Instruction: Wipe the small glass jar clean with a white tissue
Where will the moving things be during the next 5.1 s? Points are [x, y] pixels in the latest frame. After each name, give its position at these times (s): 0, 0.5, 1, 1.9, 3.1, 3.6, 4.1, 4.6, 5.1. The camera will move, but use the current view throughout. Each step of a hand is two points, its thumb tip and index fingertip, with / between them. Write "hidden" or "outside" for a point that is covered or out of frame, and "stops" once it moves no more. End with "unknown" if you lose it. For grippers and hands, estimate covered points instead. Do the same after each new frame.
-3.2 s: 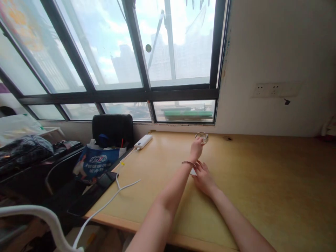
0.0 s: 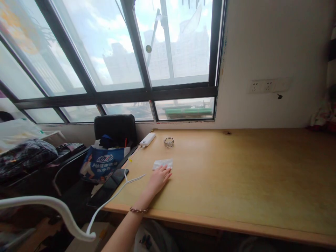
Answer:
left hand: [171, 174]/[173, 169] [168, 175]/[171, 170] [170, 175]/[172, 170] [207, 156]/[210, 162] [204, 157]/[207, 165] stops

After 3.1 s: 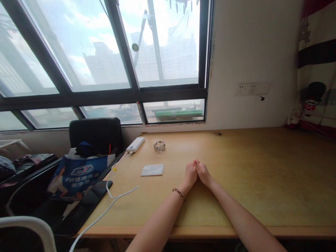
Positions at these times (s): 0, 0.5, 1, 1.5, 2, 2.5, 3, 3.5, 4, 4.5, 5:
left hand: [198, 160]/[201, 168] [198, 161]/[202, 168] [198, 161]/[202, 168] [197, 160]/[202, 168] [198, 160]/[202, 168] [197, 160]/[202, 168] [197, 160]/[201, 168] [197, 160]/[201, 169] [197, 160]/[201, 169] [197, 161]/[200, 168] [174, 158]/[164, 156]

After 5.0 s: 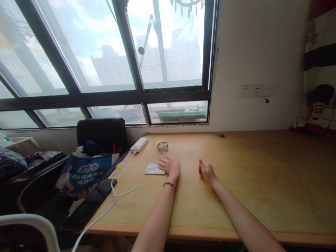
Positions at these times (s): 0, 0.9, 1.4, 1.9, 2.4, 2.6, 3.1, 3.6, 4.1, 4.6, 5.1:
white tissue: [155, 169] [201, 163] [199, 169] [204, 164] [202, 164] [199, 163] [200, 161] [198, 158] [201, 158] [203, 160] [206, 160]
left hand: [177, 159]/[167, 156] [200, 167]/[201, 170] [197, 160]/[198, 161] [204, 167]/[204, 166] [196, 158]/[198, 160] [197, 158]/[197, 159] [195, 156]/[196, 159] [192, 155]/[193, 156] [192, 155]/[193, 155] [197, 157]/[198, 157] [191, 154]/[192, 156]
right hand: [200, 161]/[199, 173] [214, 155]/[208, 161] [202, 160]/[205, 157] [204, 159]/[206, 160] [202, 158]/[204, 155] [199, 161]/[201, 158] [204, 158]/[204, 158] [203, 157]/[201, 158] [206, 157]/[206, 154] [204, 159]/[204, 157] [206, 160]/[208, 158]

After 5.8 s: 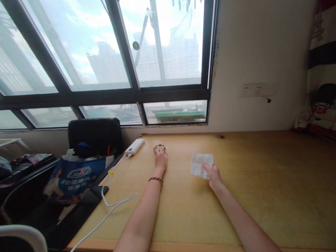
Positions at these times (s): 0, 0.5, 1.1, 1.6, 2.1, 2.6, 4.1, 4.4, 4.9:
small glass jar: [160, 150] [184, 152] [204, 167] [195, 164] [190, 160] [201, 165] [200, 166] [197, 165] [200, 166]
white tissue: [202, 165] [204, 163] [204, 165] [202, 166] [200, 168] [203, 171] [200, 173] stops
left hand: [167, 154]/[164, 150] [188, 161]/[187, 157] [197, 164]/[194, 164] [191, 166]/[190, 167] [190, 163]/[188, 164] [202, 173]/[197, 166] [201, 169]/[202, 166] [190, 162]/[197, 163] [195, 165]/[202, 166]
right hand: [203, 165]/[204, 163] [209, 160]/[206, 160] [206, 161]/[202, 161] [209, 159]/[200, 160] [205, 161]/[200, 158] [202, 163]/[200, 167] [203, 163]/[202, 174] [203, 162]/[201, 167] [205, 162]/[202, 168]

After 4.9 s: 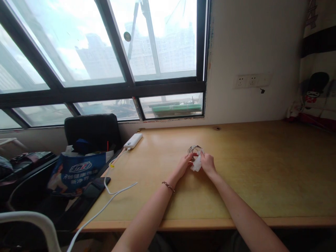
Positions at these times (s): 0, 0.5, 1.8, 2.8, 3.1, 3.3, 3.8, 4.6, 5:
small glass jar: [195, 153] [191, 154] [192, 157] [194, 163] [194, 160] [198, 155] [193, 156] [195, 160] [193, 166]
left hand: [191, 153]/[197, 155] [188, 152]/[194, 158] [192, 154]/[195, 157] [192, 158]/[195, 162] [187, 153]/[195, 160] [196, 158]/[199, 157] [193, 157]/[195, 158] [190, 156]/[195, 164] [191, 159]/[196, 165]
right hand: [201, 151]/[198, 157] [199, 151]/[197, 158] [197, 153]/[197, 158] [195, 158]/[190, 152] [197, 155]/[194, 152] [203, 151]/[200, 154] [198, 155]/[198, 158] [197, 154]/[196, 156] [192, 162]/[192, 162]

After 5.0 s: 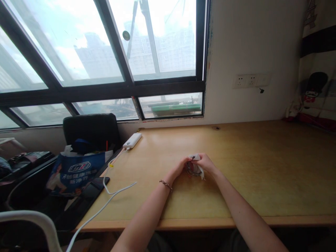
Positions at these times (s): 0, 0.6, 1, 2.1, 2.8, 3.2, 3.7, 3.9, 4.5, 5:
small glass jar: [193, 165] [192, 153] [196, 154] [201, 152] [199, 154] [204, 151] [194, 157] [192, 158] [196, 156] [197, 157]
white tissue: [199, 165] [200, 161] [200, 158] [204, 156] [199, 151] [198, 152] [192, 155] [191, 155] [190, 159] [181, 153]
left hand: [191, 159]/[195, 165] [193, 157]/[195, 154] [199, 162]/[195, 150] [200, 163]/[196, 152] [198, 161]/[194, 150] [196, 157]/[193, 150] [194, 156]/[196, 154] [192, 156]/[194, 154] [191, 158]/[191, 159] [182, 156]/[182, 152]

